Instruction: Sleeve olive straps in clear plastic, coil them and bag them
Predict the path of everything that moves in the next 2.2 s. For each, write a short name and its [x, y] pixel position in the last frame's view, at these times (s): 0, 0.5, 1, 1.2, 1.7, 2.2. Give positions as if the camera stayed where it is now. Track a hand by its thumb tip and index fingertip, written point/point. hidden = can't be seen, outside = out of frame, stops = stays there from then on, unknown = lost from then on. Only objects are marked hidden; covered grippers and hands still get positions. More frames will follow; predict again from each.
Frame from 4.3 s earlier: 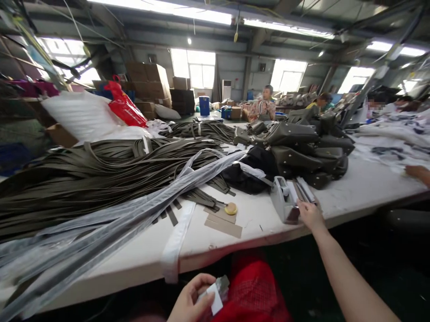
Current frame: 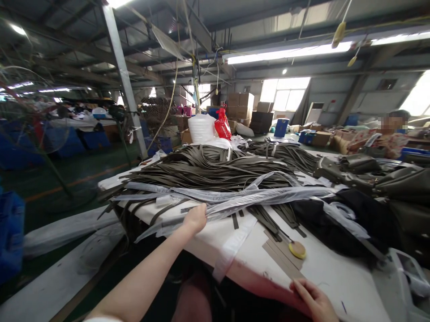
olive strap in clear plastic sleeve: [225, 206] [293, 272] outside outside [243, 316] [229, 297]
left hand: [206, 218]/[206, 214] outside unknown
right hand: [294, 281]/[290, 289] [288, 234]/[283, 235] unknown

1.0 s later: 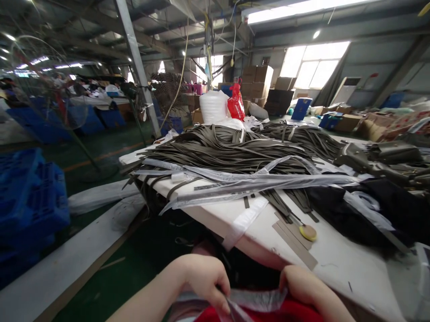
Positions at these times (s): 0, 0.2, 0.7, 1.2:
olive strap in clear plastic sleeve: [272, 294] [261, 307] [253, 280] [240, 263]

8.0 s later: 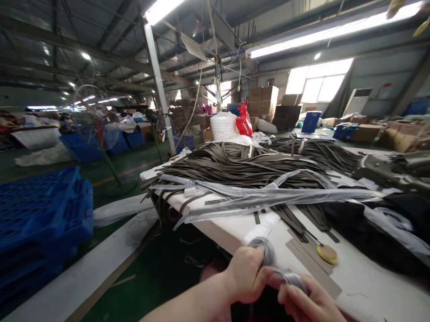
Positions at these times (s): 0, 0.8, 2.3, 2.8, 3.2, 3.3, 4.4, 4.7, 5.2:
olive strap in clear plastic sleeve: [270, 264] [271, 260] [272, 315] outside outside outside hidden hidden hidden
small cardboard strip: hidden hidden [298, 250] [291, 252] [286, 253] [286, 252] hidden hidden hidden
left hand: [272, 263]/[266, 266] [260, 242]/[268, 250] [277, 310]/[276, 320] unknown
right hand: [282, 283]/[277, 299] [276, 266]/[269, 280] [315, 271]/[311, 274] unknown

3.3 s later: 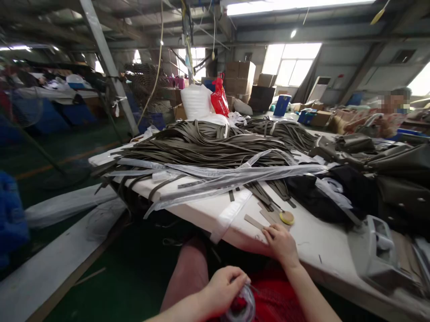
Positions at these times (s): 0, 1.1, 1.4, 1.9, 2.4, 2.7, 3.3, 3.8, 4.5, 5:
olive strap in clear plastic sleeve: [241, 304] hidden hidden hidden hidden [228, 259] [230, 272] [229, 278] [240, 293] [238, 294]
small cardboard strip: [255, 223] hidden hidden hidden [259, 252] [244, 264] [245, 273] [242, 272] [244, 274] [243, 271]

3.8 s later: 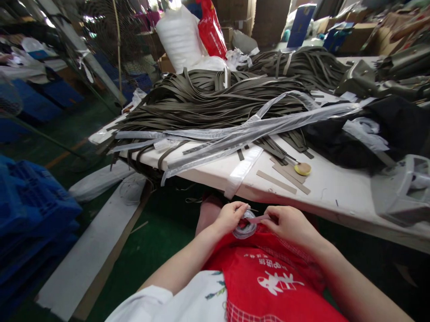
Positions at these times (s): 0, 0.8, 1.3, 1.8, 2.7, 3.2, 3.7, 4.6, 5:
olive strap in clear plastic sleeve: [245, 224] [256, 237] [254, 237] [256, 241] [254, 217] [258, 215] [263, 213] [259, 203] [260, 200]
small cardboard strip: [257, 220] [259, 222] [257, 219] [260, 225] [264, 212] [265, 214] [266, 215] [261, 200] [263, 203]
piece of clear tape: hidden hidden hidden hidden hidden [426, 198] [403, 220] [264, 206] hidden
left hand: [248, 206]/[250, 210] [260, 222]/[261, 230] [257, 223]/[255, 228] [260, 231]/[254, 224] [265, 204]/[256, 209] unknown
right hand: [262, 220]/[266, 225] [254, 211]/[258, 221] [258, 211]/[265, 221] [257, 227]/[260, 229] [280, 223]/[268, 211] outside/[423, 201] [403, 218]/[391, 222] [263, 208]/[261, 212] [258, 204]/[258, 211]

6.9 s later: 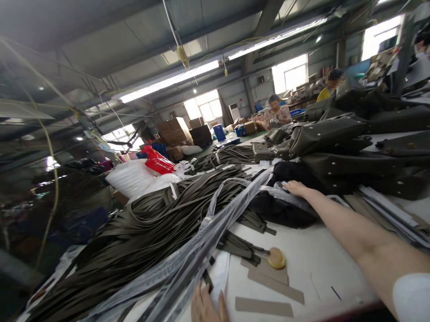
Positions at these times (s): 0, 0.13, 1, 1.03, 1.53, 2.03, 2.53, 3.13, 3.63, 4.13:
olive strap in clear plastic sleeve: hidden hidden hidden hidden [197, 274] [190, 287] outside outside outside outside
sleeved olive strap with protruding end: [232, 208] [232, 208] [226, 213] [226, 213] [221, 221] [191, 266] stops

